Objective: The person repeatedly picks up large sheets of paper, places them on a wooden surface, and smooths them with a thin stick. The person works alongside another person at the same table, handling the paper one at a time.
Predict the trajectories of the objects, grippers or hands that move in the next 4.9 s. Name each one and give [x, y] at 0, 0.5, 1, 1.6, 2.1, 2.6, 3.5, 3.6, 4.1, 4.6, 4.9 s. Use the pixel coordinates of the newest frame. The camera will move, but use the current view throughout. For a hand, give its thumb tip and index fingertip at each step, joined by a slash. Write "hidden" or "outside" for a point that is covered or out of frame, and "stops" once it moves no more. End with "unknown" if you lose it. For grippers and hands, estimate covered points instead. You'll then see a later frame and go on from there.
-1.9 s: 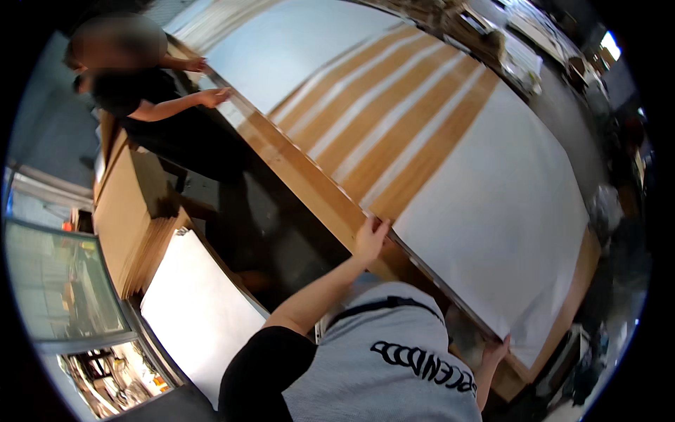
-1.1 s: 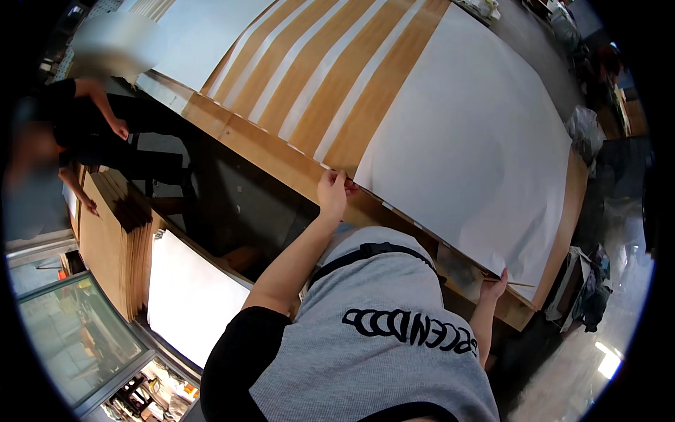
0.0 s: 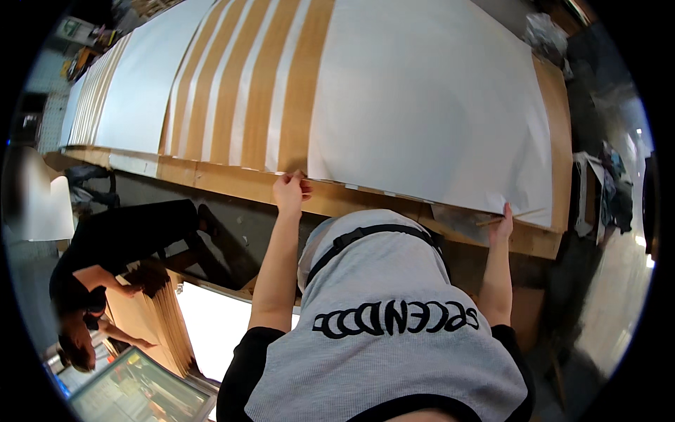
thin wooden stick: [506, 217] [505, 216] [507, 210] [516, 191] [451, 155] [349, 141] [216, 166] [214, 165] [212, 168] [206, 169] [204, 174]
white paper sheet with brown backing sheets: [422, 95] [423, 98] [433, 103] [416, 85] [421, 75] stops
left hand: [299, 172]/[302, 177] [311, 173]/[304, 171] [350, 183]/[351, 177] [353, 186]/[352, 181] [273, 191]/[269, 180] [159, 172]/[162, 168] [153, 150]/[156, 147] [153, 149]/[156, 146] [151, 150]/[155, 147] [147, 152]/[152, 149] [140, 154]/[148, 151]
right hand: [508, 204]/[504, 200] [506, 205]/[502, 199] [504, 202]/[500, 199] [507, 187]/[496, 195] [438, 156]/[434, 171] [336, 142]/[335, 158] [212, 166]/[218, 176] [210, 166]/[216, 176] [207, 168]/[214, 180] [203, 171]/[208, 179] [204, 180]/[203, 181]

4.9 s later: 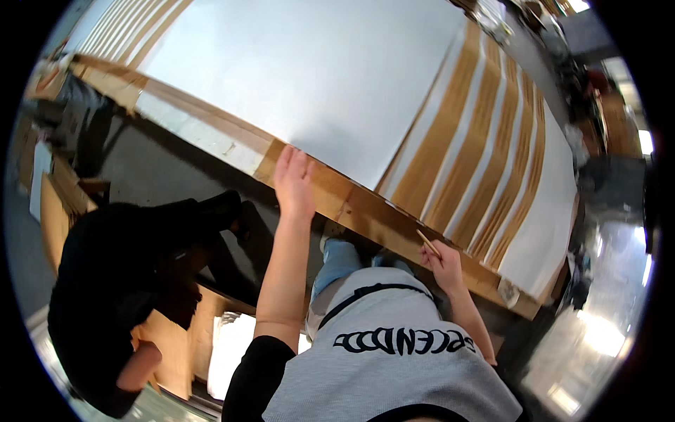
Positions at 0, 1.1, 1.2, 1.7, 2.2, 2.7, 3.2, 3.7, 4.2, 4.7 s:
thin wooden stick: [430, 246] [437, 282] [440, 291] [462, 323] [468, 344] [463, 366] [455, 395] [442, 395] [456, 388] [460, 383]
left hand: [298, 155]/[291, 147] [322, 157]/[319, 159] [321, 158]/[329, 158] [509, 280]/[511, 274] [499, 333]/[497, 333] [511, 350]/[508, 349] [500, 359]/[498, 359] [480, 368]/[475, 373] [475, 370]/[472, 371] [468, 381]/[466, 379]
right hand: [431, 253]/[426, 252] [439, 289]/[434, 292] [441, 299]/[438, 300] [457, 333]/[448, 336] [456, 354]/[454, 351] [458, 372]/[454, 370] [451, 397]/[451, 395] [441, 394]/[440, 394] [457, 388]/[455, 388] [463, 382]/[460, 383]

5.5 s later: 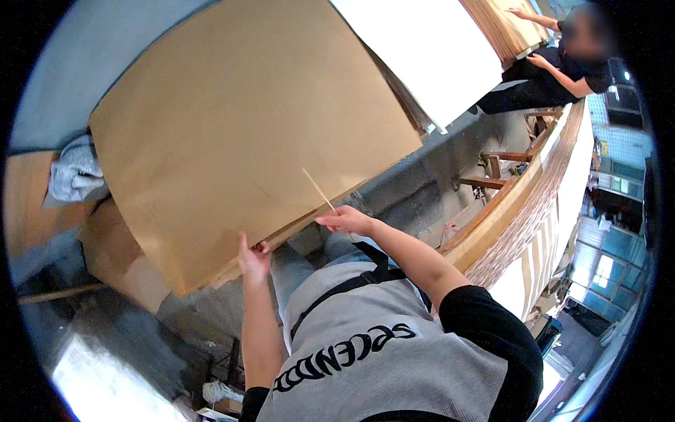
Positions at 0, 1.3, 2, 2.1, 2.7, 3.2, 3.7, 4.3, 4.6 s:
thin wooden stick: [321, 193] [383, 150] [465, 111] [469, 101] [184, 222] [243, 238] [404, 146] [414, 121] [402, 127]
bunch of brown paper sheets: [248, 137] [242, 127] [237, 129] [234, 125] [163, 116] [171, 214] [162, 208] [178, 219] [179, 231]
large white paper sheet: [427, 47] [427, 47] [437, 30] [438, 27] [251, 116] [230, 130] [253, 118] [249, 138] [248, 156]
left hand: [242, 234]/[251, 234] [235, 250]/[245, 247] [240, 253]/[249, 247] [239, 251]/[248, 247] [255, 238]/[265, 234] [268, 235]/[278, 232] [244, 259]/[247, 260] [240, 265]/[244, 270] [231, 276]/[235, 284]
right hand: [324, 218]/[322, 223] [382, 156]/[385, 165] [455, 111]/[452, 113] [459, 105]/[454, 108] [205, 238]/[208, 234] [260, 245]/[267, 248] [393, 138]/[392, 142] [402, 118]/[402, 125] [394, 133]/[396, 138]

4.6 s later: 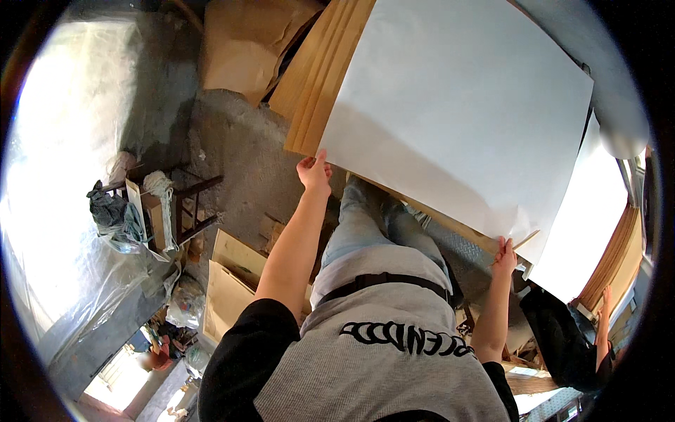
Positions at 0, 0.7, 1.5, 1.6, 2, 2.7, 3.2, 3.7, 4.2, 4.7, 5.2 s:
thin wooden stick: [518, 245] [504, 251] [472, 239] [472, 235] [470, 242] [529, 346] outside outside [280, 337] [287, 314] [285, 313]
bunch of brown paper sheets: [327, 74] [316, 80] [307, 38] [313, 37] [340, 27] [531, 206] [562, 378] outside outside [389, 408] [390, 407]
large white paper sheet: [454, 121] [450, 123] [466, 137] [466, 139] [474, 139] [559, 353] outside outside [316, 409] [333, 386] [345, 386]
left hand: [323, 151]/[313, 159] [337, 153]/[337, 159] [326, 162]/[330, 171] [323, 162]/[327, 170] [319, 157]/[324, 168] unknown
right hand: [511, 240]/[507, 243] [502, 243]/[497, 245] [462, 245]/[451, 250] [460, 243]/[450, 247] [461, 241]/[452, 243] [514, 339]/[504, 333] outside outside [281, 347]/[284, 337] [295, 323]/[297, 315] [291, 323]/[294, 313]

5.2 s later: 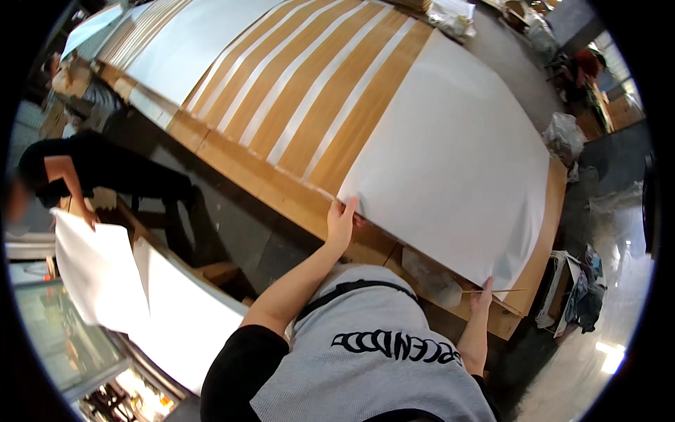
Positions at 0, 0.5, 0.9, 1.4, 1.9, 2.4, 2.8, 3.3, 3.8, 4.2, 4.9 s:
thin wooden stick: [493, 291] [493, 286] [493, 287] [489, 288] [493, 287] [488, 288] [487, 287] [491, 287] [468, 251] [334, 246] [365, 412]
bunch of brown paper sheets: [380, 105] [371, 105] [373, 108] [364, 114] [354, 119] [361, 103] [358, 98] [363, 99] [363, 99] [363, 99] hidden
large white paper sheet: [454, 158] [447, 156] [449, 157] [442, 162] [449, 175] [448, 178] [446, 181] [461, 179] [449, 166] [449, 166] hidden
left hand: [355, 200]/[354, 201] [343, 197]/[343, 204] [344, 196]/[344, 205] [334, 198]/[327, 205] [360, 220]/[362, 216] [352, 210]/[353, 207] [348, 209]/[349, 205] [348, 209]/[347, 207] [347, 216]/[348, 212] [338, 305]/[337, 302] [403, 381]/[402, 378]
right hand: [492, 277]/[485, 274] [496, 273]/[490, 273] [495, 273]/[489, 271] [493, 275]/[488, 272] [490, 274]/[485, 273] [489, 274]/[482, 273] [487, 274]/[481, 273] [485, 294]/[478, 295] [471, 268]/[466, 265] [359, 253]/[358, 247] [362, 405]/[359, 408]

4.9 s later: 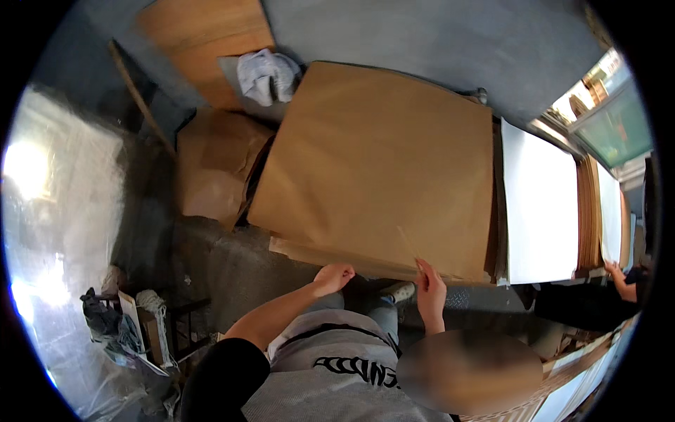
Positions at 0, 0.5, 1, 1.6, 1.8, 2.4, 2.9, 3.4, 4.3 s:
thin wooden stick: [409, 248] [362, 201] [309, 149] [331, 148] [311, 140] [341, 150] [321, 145] [379, 207] [437, 281]
bunch of brown paper sheets: [380, 169] [380, 169] [384, 164] [387, 172] [387, 170] [389, 175] [383, 177] [388, 190] [386, 176]
left hand: [351, 275]/[351, 275] [290, 267]/[291, 265] [275, 249]/[278, 248] [264, 224]/[267, 216] [275, 230]/[282, 220] [275, 236]/[283, 233] [272, 204]/[277, 201] [287, 189]/[286, 189] [325, 231]/[326, 236]
right hand: [425, 273]/[424, 262] [377, 209]/[371, 205] [317, 153]/[314, 154] [335, 155]/[336, 155] [318, 147]/[320, 150] [339, 155]/[338, 156] [326, 149]/[325, 150] [383, 221]/[385, 218] [440, 267]/[434, 276]

